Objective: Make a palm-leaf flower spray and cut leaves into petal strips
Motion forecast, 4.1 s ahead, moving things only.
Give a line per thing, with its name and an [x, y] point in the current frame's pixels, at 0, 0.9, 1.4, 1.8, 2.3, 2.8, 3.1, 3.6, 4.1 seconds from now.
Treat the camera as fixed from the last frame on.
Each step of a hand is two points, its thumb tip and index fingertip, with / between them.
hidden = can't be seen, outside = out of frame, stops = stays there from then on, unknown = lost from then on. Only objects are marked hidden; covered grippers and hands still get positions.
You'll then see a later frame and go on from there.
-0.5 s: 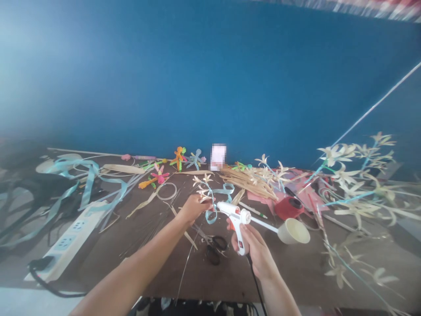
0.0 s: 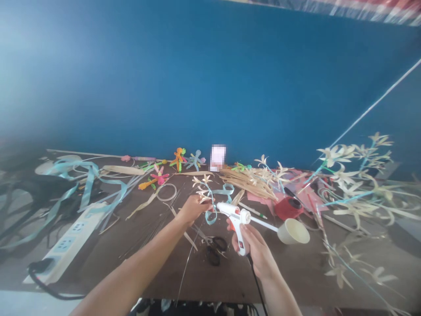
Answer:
white hot glue gun: [235, 218] [237, 217] [240, 218] [250, 218] [249, 220] [254, 220] stops
left hand: [212, 206]/[213, 209] [212, 206]/[213, 208] [210, 205]/[212, 203] [209, 202]/[210, 199] [210, 202]/[211, 198] [213, 206]/[217, 202] [212, 206]/[216, 203] [208, 206]/[210, 209] [208, 207]/[210, 211]
right hand: [243, 225]/[232, 224] [245, 223]/[232, 221] [248, 224]/[235, 223] [254, 231]/[255, 221] [253, 231]/[255, 221] [217, 203]/[210, 204] [215, 205]/[213, 207] [216, 202]/[215, 209] [214, 206]/[212, 210]

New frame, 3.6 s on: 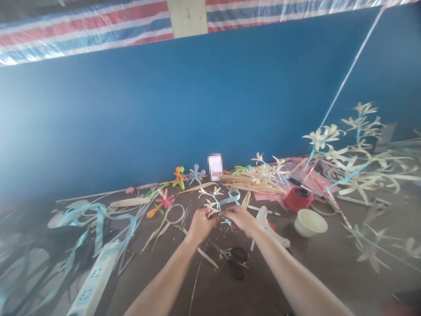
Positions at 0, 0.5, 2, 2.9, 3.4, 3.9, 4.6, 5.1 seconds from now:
palm-leaf flower spray on wire stem: [213, 200] [213, 201] [212, 200] [226, 198] [222, 195] [221, 190] [224, 186] [225, 184]
light blue ribbon strip: [228, 201] [228, 201] [226, 204] [222, 221] [219, 219] [220, 216] [224, 202] [223, 204]
left hand: [217, 219]/[220, 221] [217, 220]/[220, 223] [215, 218]/[219, 219] [217, 211]/[219, 204] [215, 209]/[216, 205] [215, 206]/[214, 202] [220, 205]/[220, 199] [221, 208]/[221, 200]
right hand: [223, 212]/[225, 219] [223, 217]/[222, 221] [222, 212]/[221, 220] [217, 210]/[217, 210] [217, 207]/[216, 209] unknown

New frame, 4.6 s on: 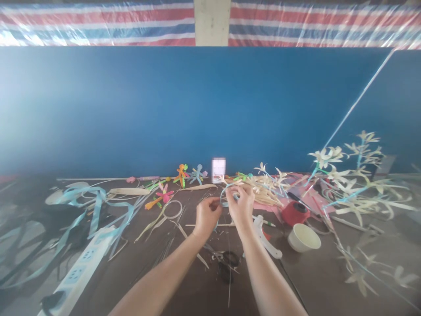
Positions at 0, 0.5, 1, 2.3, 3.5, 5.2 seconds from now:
palm-leaf flower spray on wire stem: [226, 188] [227, 187] [223, 187] [217, 189] [216, 188] [206, 191]
light blue ribbon strip: [224, 204] [223, 206] [219, 209] [213, 219] [216, 218] [222, 206]
left hand: [221, 206]/[221, 200] [220, 209]/[221, 202] [219, 208]/[220, 201] [218, 201]/[219, 196] [216, 201]/[218, 197] [209, 202]/[210, 200]
right hand: [229, 189]/[231, 189] [227, 189]/[227, 189] [225, 191]/[224, 193] [223, 202]/[220, 197] [218, 197]/[213, 199] [246, 199]/[238, 190]

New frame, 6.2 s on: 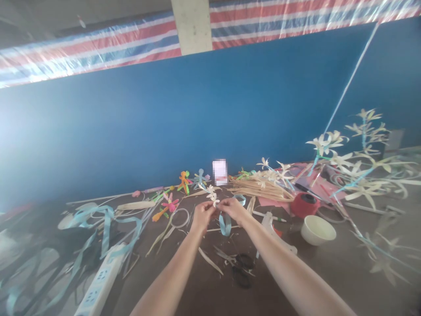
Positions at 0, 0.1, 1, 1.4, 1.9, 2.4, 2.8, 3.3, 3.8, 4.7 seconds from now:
palm-leaf flower spray on wire stem: [210, 195] [210, 195] [208, 194] [203, 186] [206, 192] [204, 194] [203, 191] [209, 189] [216, 192] [210, 190]
light blue ribbon strip: [225, 225] [225, 225] [223, 221] [224, 218] [220, 210] [222, 215] [224, 215] [219, 224] [221, 228] [224, 227]
left hand: [217, 206]/[219, 204] [218, 207]/[219, 205] [214, 205]/[216, 203] [210, 200]/[213, 196] [208, 205]/[209, 206] [204, 208]/[204, 207] [204, 204]/[203, 204] [214, 198]/[213, 199] [213, 200]/[215, 200] [214, 202]/[216, 203]
right hand: [218, 206]/[218, 210] [219, 207]/[218, 209] [217, 203]/[216, 207] [216, 204]/[217, 207] [220, 207]/[219, 208] [232, 220]/[226, 217] [234, 222]/[229, 216] [222, 213]/[220, 212] [226, 212]/[224, 215] [220, 210]/[216, 206]

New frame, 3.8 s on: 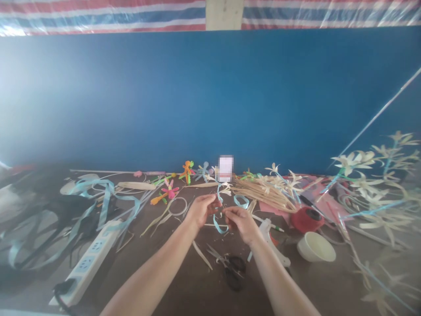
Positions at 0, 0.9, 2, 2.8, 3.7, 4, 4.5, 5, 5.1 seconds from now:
palm-leaf flower spray on wire stem: [220, 189] [214, 185] [191, 173] [233, 184] [234, 207] [234, 212] [235, 218] [236, 204] [236, 203]
light blue ribbon strip: [220, 226] [222, 226] [225, 207] [228, 215] [224, 215] [227, 217] [228, 221] [233, 221] [233, 220]
left hand: [216, 197]/[218, 197] [217, 199]/[218, 200] [198, 185]/[200, 184] [221, 187]/[224, 188] [222, 205]/[226, 206] [222, 209]/[227, 211] [229, 215]/[230, 221] [226, 205]/[230, 208] [226, 204]/[230, 208]
right hand: [227, 211]/[224, 213] [222, 208]/[217, 203] [245, 206]/[242, 198] [242, 183]/[236, 184] [239, 202]/[238, 209] [239, 205]/[241, 214] [241, 212]/[242, 219] [242, 200]/[234, 201] [243, 202]/[234, 206]

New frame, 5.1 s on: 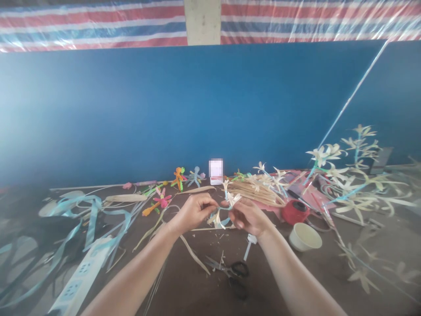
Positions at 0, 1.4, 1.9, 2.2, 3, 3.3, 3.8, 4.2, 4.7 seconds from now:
palm-leaf flower spray on wire stem: [226, 205] [230, 223] [230, 224] [230, 220] [219, 180] [212, 182] [210, 184] stops
light blue ribbon strip: [224, 221] [232, 227] [232, 229] [223, 226] [220, 215] [219, 213] [215, 208] [212, 205] [211, 209]
left hand: [216, 207]/[220, 210] [223, 225]/[227, 228] [223, 226]/[228, 229] [222, 220]/[226, 223] [219, 191]/[221, 188] [212, 192]/[212, 189] [207, 193]/[210, 192] [206, 195]/[208, 193] [207, 197]/[208, 197]
right hand: [232, 202]/[225, 207] [236, 214]/[237, 216] [234, 214]/[235, 216] [241, 203]/[235, 195] [228, 206]/[225, 202] [223, 210]/[219, 206] [223, 202]/[221, 195] [214, 204]/[211, 203] [213, 207]/[211, 210]

